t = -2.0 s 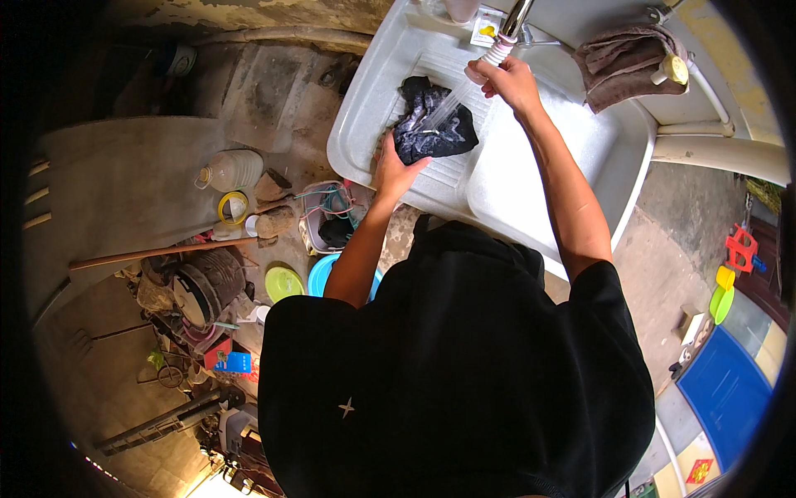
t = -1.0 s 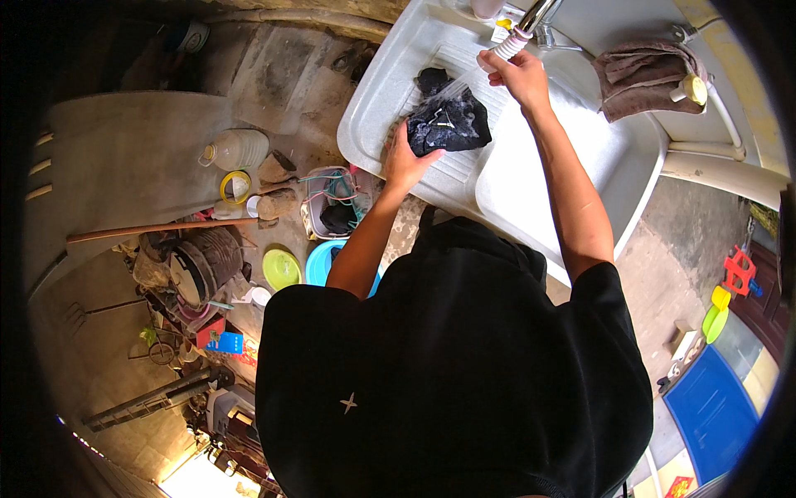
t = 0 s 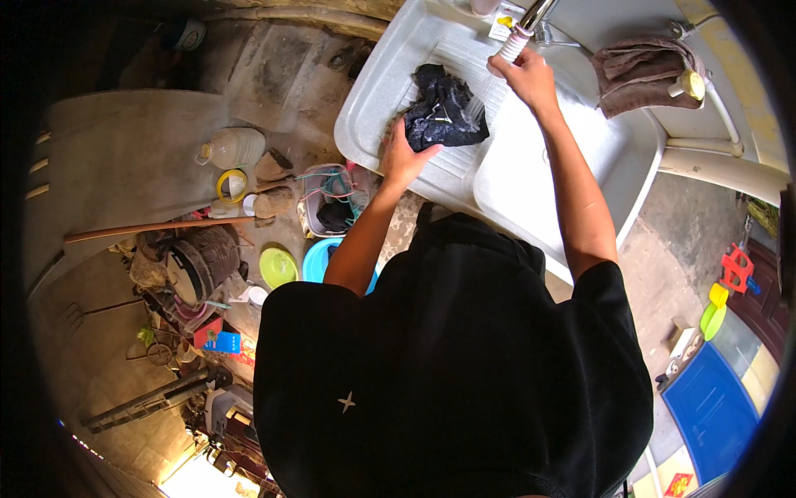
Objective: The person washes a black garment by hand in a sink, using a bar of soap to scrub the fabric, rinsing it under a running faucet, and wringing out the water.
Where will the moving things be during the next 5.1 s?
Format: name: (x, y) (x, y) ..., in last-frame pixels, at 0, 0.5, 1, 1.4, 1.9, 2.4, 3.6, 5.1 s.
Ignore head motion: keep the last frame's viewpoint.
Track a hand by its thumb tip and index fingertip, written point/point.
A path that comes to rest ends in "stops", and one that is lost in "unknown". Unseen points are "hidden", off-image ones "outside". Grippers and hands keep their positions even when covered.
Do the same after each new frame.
black garment: (444, 112) (446, 112) (444, 109) (443, 106) (433, 93) stops
chrome faucet with white spray nozzle: (524, 29) (524, 28) (523, 28) (522, 27) (506, 10) stops
right hand: (492, 61)/(505, 62) (487, 55)/(496, 63) (485, 55)/(497, 61) (486, 55)/(498, 58) (464, 40)/(471, 42) (465, 40)/(468, 43) (554, 68)/(555, 61) (525, 107)/(520, 103)

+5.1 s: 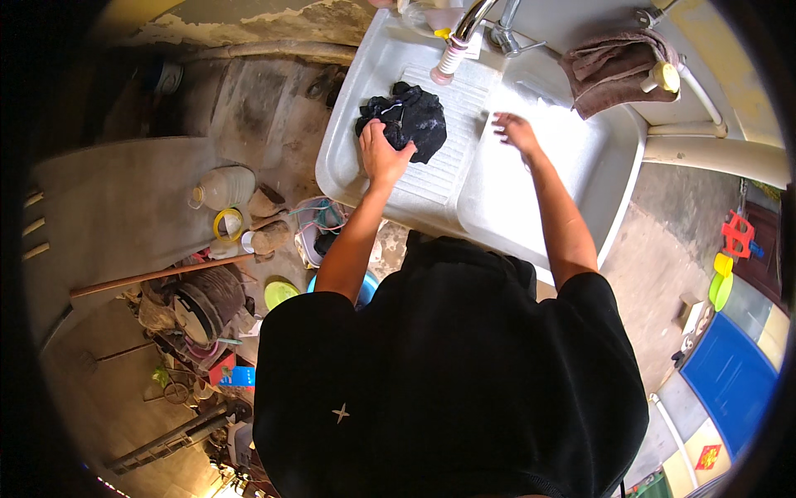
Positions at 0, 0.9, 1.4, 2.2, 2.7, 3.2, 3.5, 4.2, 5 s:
black garment: (408, 121) (392, 131) (409, 146) (381, 65) (374, 103) (411, 149) (412, 136) (427, 152) (421, 156)
left hand: (411, 143)/(385, 122) (369, 171)/(359, 166) (381, 183)/(373, 165) (296, 42)/(303, 28) (312, 81)/(316, 59) (370, 172)/(372, 154) (406, 119)/(398, 94) (428, 125)/(419, 118) (401, 122)/(395, 112)
right hand: (499, 119)/(494, 116) (425, 161)/(416, 133) (457, 176)/(465, 173) outside (456, 58)/(452, 38) (449, 159)/(447, 150) (412, 116)/(426, 102) (432, 128)/(441, 130) (443, 118)/(450, 123)

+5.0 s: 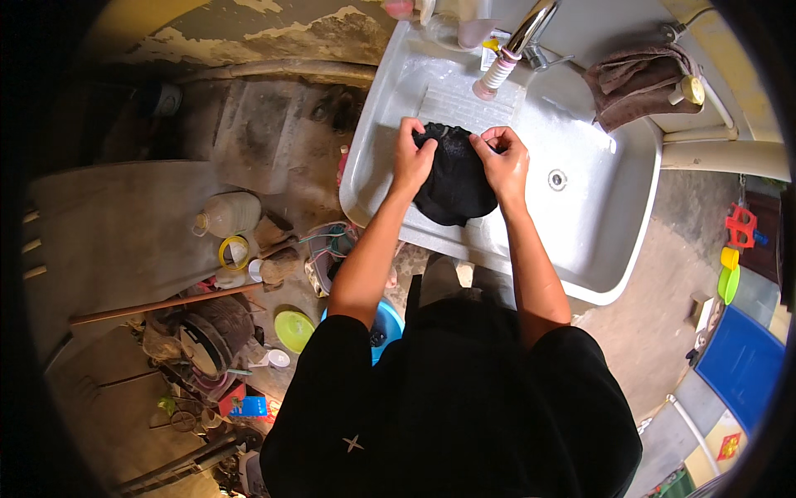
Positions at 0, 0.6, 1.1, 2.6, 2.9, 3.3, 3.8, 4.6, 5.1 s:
black garment: (454, 177) (444, 161) (450, 163) (445, 171) (450, 170) (449, 171) (441, 161) (427, 117) (450, 165)
left hand: (429, 141)/(423, 130) (446, 157)/(441, 131) (459, 153)/(447, 151) (444, 179)/(435, 173) (439, 153)/(434, 155) (427, 126)/(425, 142) (437, 194)/(421, 171) (333, 95)/(334, 61) (405, 146)/(382, 136)
right hand: (477, 136)/(484, 141) (453, 161)/(462, 137) (461, 155)/(462, 150) (453, 180)/(443, 161) (450, 155)/(445, 149) (441, 123)/(442, 130) (459, 194)/(462, 164) (494, 31)/outside (484, 131)/(470, 118)

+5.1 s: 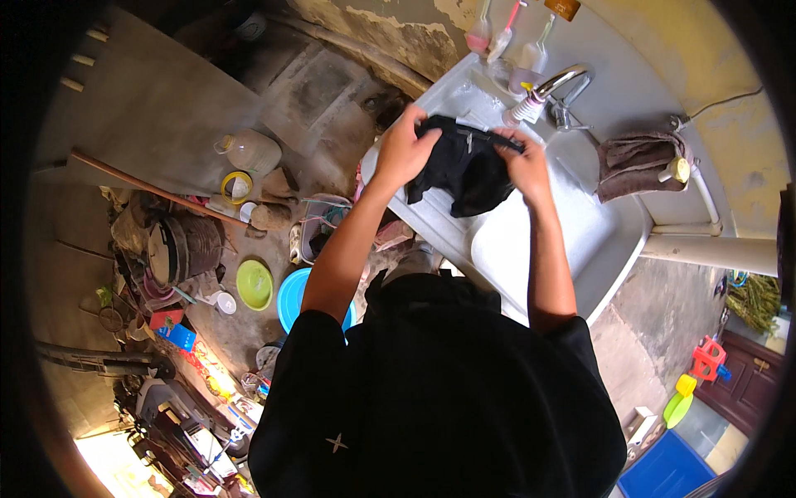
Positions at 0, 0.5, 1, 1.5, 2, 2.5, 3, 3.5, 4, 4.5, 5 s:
black garment: (463, 162) (456, 180) (451, 189) (456, 144) (454, 157) (461, 171) (460, 168) (451, 172) (438, 183) (429, 166) (433, 166)
left hand: (436, 133)/(423, 120) (464, 165)/(452, 145) (466, 162)/(453, 155) (448, 99)/(446, 110) (438, 165)/(424, 139) (430, 185)/(433, 145) (415, 162)/(431, 147) (444, 154)/(440, 138) (463, 153)/(457, 154) (395, 135)/(402, 112) (405, 153)/(417, 113)
right hand: (499, 147)/(493, 134) (463, 166)/(473, 145) (463, 163)/(467, 161) (471, 126)/(480, 131) (466, 161)/(485, 139) (512, 161)/(501, 156) (503, 168)/(493, 176) (463, 187)/(473, 183) (470, 197)/(477, 187) (467, 190)/(471, 177) (458, 179)/(459, 171)

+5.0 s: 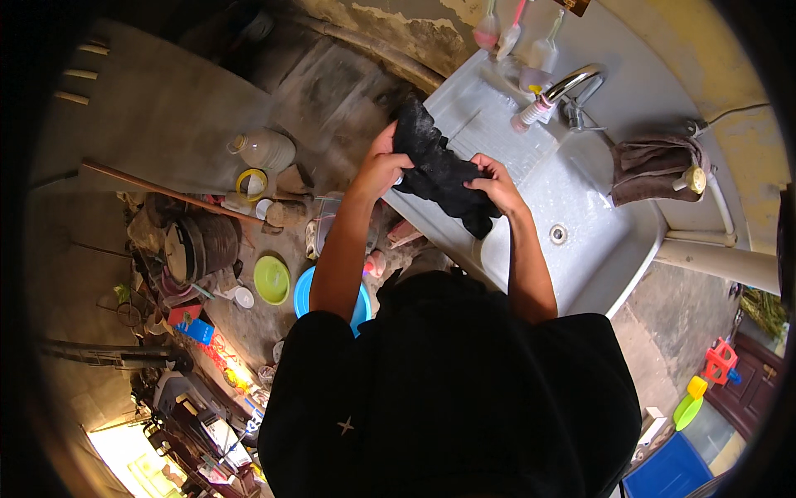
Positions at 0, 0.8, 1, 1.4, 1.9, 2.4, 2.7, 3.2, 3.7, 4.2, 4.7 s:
black garment: (440, 172) (452, 179) (429, 172) (429, 169) (437, 171) (447, 179) (451, 186) stops
left hand: (411, 161)/(422, 119) (448, 138)/(454, 156) (476, 136)/(472, 162) (458, 129)/(468, 145) (480, 142)/(475, 162) (424, 151)/(425, 136) (436, 181)/(436, 160) (446, 194)/(445, 168) stops
right hand: (466, 185)/(468, 176) (484, 127)/(464, 140) (489, 123)/(475, 149) (473, 138)/(472, 156) (497, 131)/(486, 150) (467, 201)/(471, 179) (481, 200)/(488, 182) (558, 168)/(574, 150) (581, 148)/(593, 129) (536, 246)/(555, 233) (537, 228)/(544, 226)

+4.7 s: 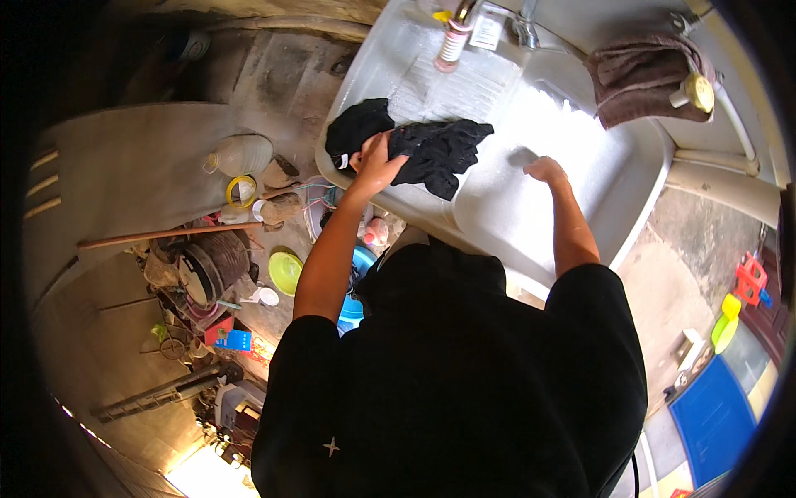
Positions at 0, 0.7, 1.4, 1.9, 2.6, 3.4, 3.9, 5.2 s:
black garment: (417, 146) (417, 145) (410, 146) (407, 146) (428, 128) (412, 125) (408, 130) (390, 142)
chrome faucet with white spray nozzle: (461, 19) (550, 53) (593, 65) stops
left hand: (411, 155)/(400, 129) (413, 164)/(402, 130) (408, 163)/(404, 132) (376, 155)/(361, 137) (390, 132)/(371, 115) (368, 129)/(366, 100) (374, 145)/(363, 119) (342, 123)/(332, 113)
right hand: (526, 165)/(534, 160) (526, 69)/(533, 60) (453, 139)/(458, 113) (443, 156)/(455, 135) (475, 123)/(485, 117) (449, 132)/(454, 119) (422, 136)/(426, 127) (420, 142)/(422, 125)

